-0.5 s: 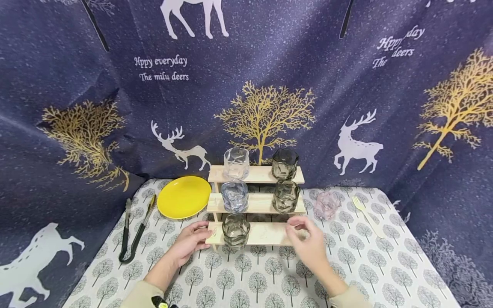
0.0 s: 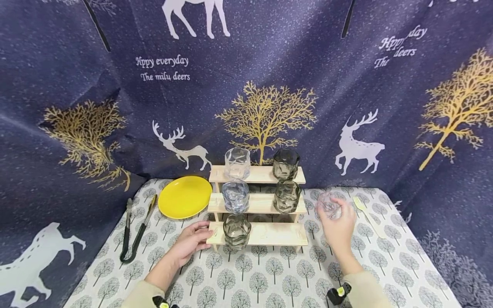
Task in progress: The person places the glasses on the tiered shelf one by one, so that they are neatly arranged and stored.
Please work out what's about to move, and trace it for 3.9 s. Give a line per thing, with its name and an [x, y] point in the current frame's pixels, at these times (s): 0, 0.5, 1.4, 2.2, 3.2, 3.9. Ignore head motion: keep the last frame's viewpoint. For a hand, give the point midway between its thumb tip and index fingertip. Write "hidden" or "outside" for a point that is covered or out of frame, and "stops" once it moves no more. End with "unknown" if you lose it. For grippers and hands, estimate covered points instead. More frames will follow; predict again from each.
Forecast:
pink translucent glass: [330, 205] [330, 203] [329, 204] [329, 209] [303, 228] [288, 229]
right hand: [325, 204] [330, 201] [330, 205] [331, 209] [303, 227] [286, 230]

